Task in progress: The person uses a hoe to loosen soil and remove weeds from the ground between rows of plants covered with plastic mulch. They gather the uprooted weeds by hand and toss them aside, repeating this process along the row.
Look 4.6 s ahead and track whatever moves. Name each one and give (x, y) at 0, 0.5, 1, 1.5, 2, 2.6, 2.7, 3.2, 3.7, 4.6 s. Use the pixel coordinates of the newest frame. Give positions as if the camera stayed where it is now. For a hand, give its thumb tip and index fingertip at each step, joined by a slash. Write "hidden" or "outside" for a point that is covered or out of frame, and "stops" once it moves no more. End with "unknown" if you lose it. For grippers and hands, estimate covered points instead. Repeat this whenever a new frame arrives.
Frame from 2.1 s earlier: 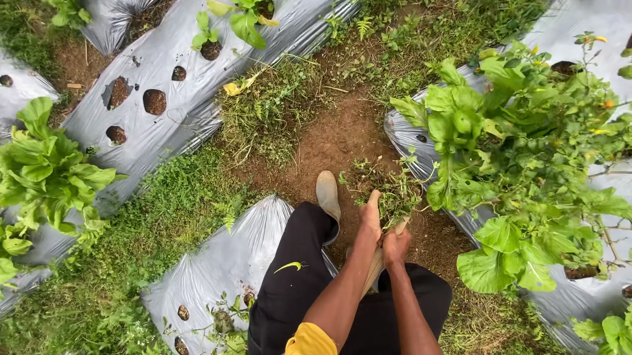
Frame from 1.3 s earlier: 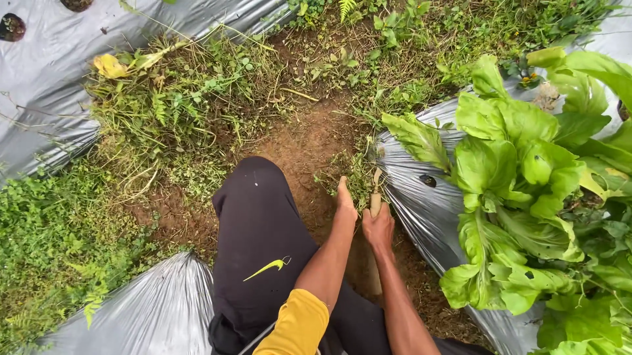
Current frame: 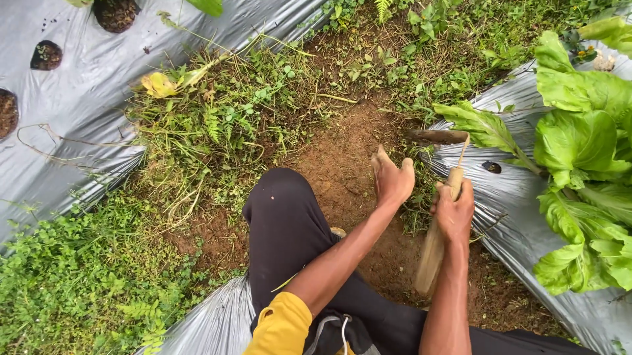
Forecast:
small hoe with wooden handle: (450, 197) (397, 164) (333, 107) (338, 156) (363, 167) (377, 135) (368, 115) (354, 151) (360, 120) (388, 175)
bunch of leafy green weeds: (281, 87) (281, 87) (281, 87) (285, 101) (300, 111) (309, 118) (309, 118) (314, 127) (319, 113) (345, 136)
left hand: (407, 164)/(381, 148) (353, 122)/(333, 110) (298, 132)/(285, 146) (291, 109)/(290, 147) (315, 116)/(305, 142) (307, 137)/(283, 172) (304, 135)/(282, 175) (312, 127)/(289, 157) (319, 122)/(295, 155) (355, 133)/(341, 157)
right hand: (440, 186)/(444, 186) (390, 147)/(391, 152) (323, 92)/(327, 94) (325, 145)/(327, 149) (350, 153)/(348, 155) (368, 121)/(368, 124) (360, 97)/(359, 101) (342, 135)/(343, 142) (355, 104)/(351, 113) (376, 158)/(380, 161)

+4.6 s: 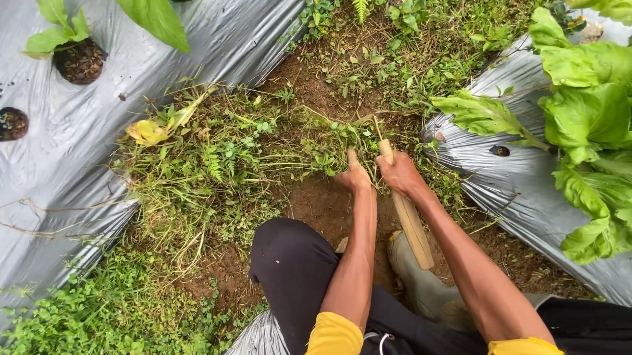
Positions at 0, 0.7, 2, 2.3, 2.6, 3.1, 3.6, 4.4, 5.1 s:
small hoe with wooden handle: (395, 177) (492, 236) (528, 281) (540, 271) (539, 250) (475, 183) (411, 164) (389, 158) (436, 163)
bunch of leafy green weeds: (342, 144) (430, 181) (443, 206) (440, 198) stops
left hand: (354, 141)/(341, 166) (456, 198)/(429, 211) (479, 230)/(462, 236) (476, 233)/(449, 237) (441, 169)/(424, 152) (388, 170)/(388, 164) (379, 180)/(374, 177) (348, 186)/(341, 182) (413, 184)/(402, 178)
right hand: (381, 162)/(384, 164) (478, 219)/(476, 221) (523, 272)/(532, 263) (535, 265)/(537, 261) (533, 249)/(529, 248) (468, 179)/(468, 172) (395, 156)/(402, 157) (377, 148)/(381, 151) (421, 141)/(425, 144)

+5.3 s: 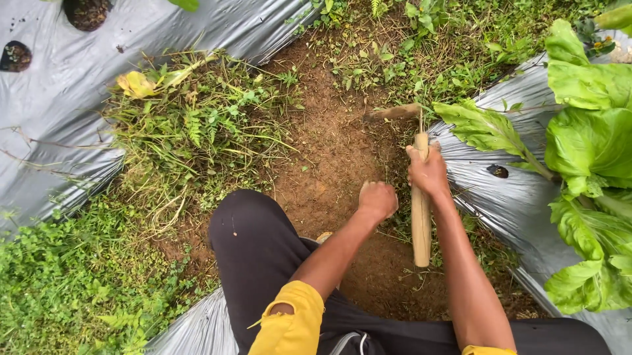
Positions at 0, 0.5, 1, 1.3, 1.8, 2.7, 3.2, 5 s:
small hoe with wooden handle: (421, 174) (323, 134) (266, 142) (299, 170) (351, 211) (331, 190) (380, 216) outside
tangle of weeds and grass: (197, 116) (197, 116) (204, 122) (233, 125) (276, 143) (268, 147) (313, 157) (478, 276)
left hand: (394, 196)/(386, 204) (194, 126)/(206, 136) (179, 146)/(194, 171) (226, 138)/(246, 152) (269, 152)/(283, 165) (283, 137)/(291, 158) (343, 157)/(344, 173) (471, 277)/(457, 276)
right hand: (412, 150)/(412, 157) (303, 117)/(315, 120) (240, 137)/(251, 132) (280, 162)/(288, 158) (333, 191)/(337, 189) (312, 178)/(316, 179) (366, 198)/(368, 195) outside

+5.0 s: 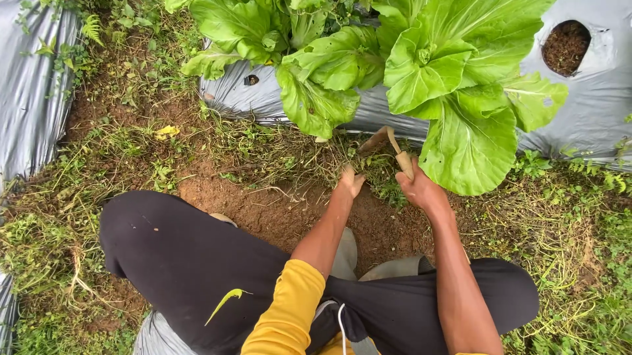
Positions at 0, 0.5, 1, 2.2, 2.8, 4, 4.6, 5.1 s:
small hoe with wooden handle: (413, 179) (398, 186) (315, 158) (160, 136) (153, 170) (130, 153) (100, 185) (117, 182)
tangle of weeds and grass: (331, 158) (306, 154) stops
bundle of weeds with pale stalks: (69, 237) (69, 237) (69, 237) (69, 237) (69, 237) (69, 237) (69, 237) (77, 225)
left hand: (350, 164)/(352, 172) (329, 185)/(336, 189) (241, 142)/(241, 157) (157, 181)/(148, 182) (88, 200)/(71, 198) (73, 207)/(69, 204) (71, 217)/(57, 235) (93, 202)/(87, 202)
right hand: (408, 190)/(405, 172) (379, 184)/(389, 177) (304, 155)/(311, 146) (138, 127)/(149, 129) (129, 166)/(141, 168) (115, 149)/(123, 152) (81, 184)/(90, 185) (100, 179)/(108, 181)

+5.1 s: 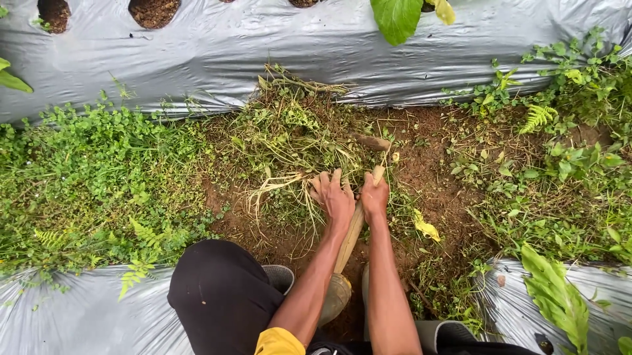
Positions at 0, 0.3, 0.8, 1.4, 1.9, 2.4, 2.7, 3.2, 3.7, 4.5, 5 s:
small hoe with wooden handle: (368, 193) (367, 210) (394, 214) (441, 223) (410, 231) (406, 254) (417, 273) outside outside hidden outside
bundle of weeds with pale stalks: (311, 163) (310, 160) (326, 155) (372, 188) (375, 181) (402, 176) (421, 166) outside hidden hidden outside
left hand: (344, 183)/(341, 174) (343, 177)/(342, 168) (378, 163)/(376, 157) (366, 191)/(331, 178) (393, 182)/(358, 204) (424, 199)/(384, 202) (456, 215)/(426, 222) unknown
right hand: (367, 176)/(365, 180) (365, 185)/(361, 192) (391, 186)/(386, 193) (443, 203)/(440, 207) (413, 209)/(406, 217) (421, 236)/(414, 234) (436, 260)/(432, 253) outside outside unknown

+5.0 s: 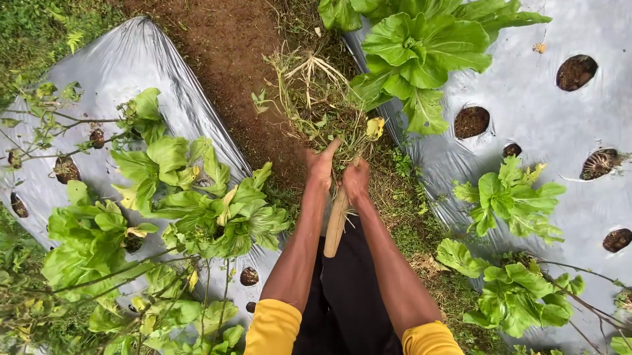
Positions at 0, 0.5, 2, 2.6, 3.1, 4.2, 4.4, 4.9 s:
small hoe with wooden handle: (345, 193) (366, 170) (344, 135) (320, 126) (261, 19) outside outside outside
bundle of weeds with pale stalks: (321, 104) (338, 116) (320, 70) (320, 70) (320, 70) hidden hidden hidden
left hand: (345, 138)/(310, 151) (359, 132)/(335, 145) (302, 153)/(295, 150) (251, 95)/(246, 91) outside outside outside outside
right hand: (352, 167)/(346, 162) (366, 154)/(360, 149) (331, 122)/(338, 123) (311, 111)/(316, 111) (254, 3)/(253, 6) outside outside outside

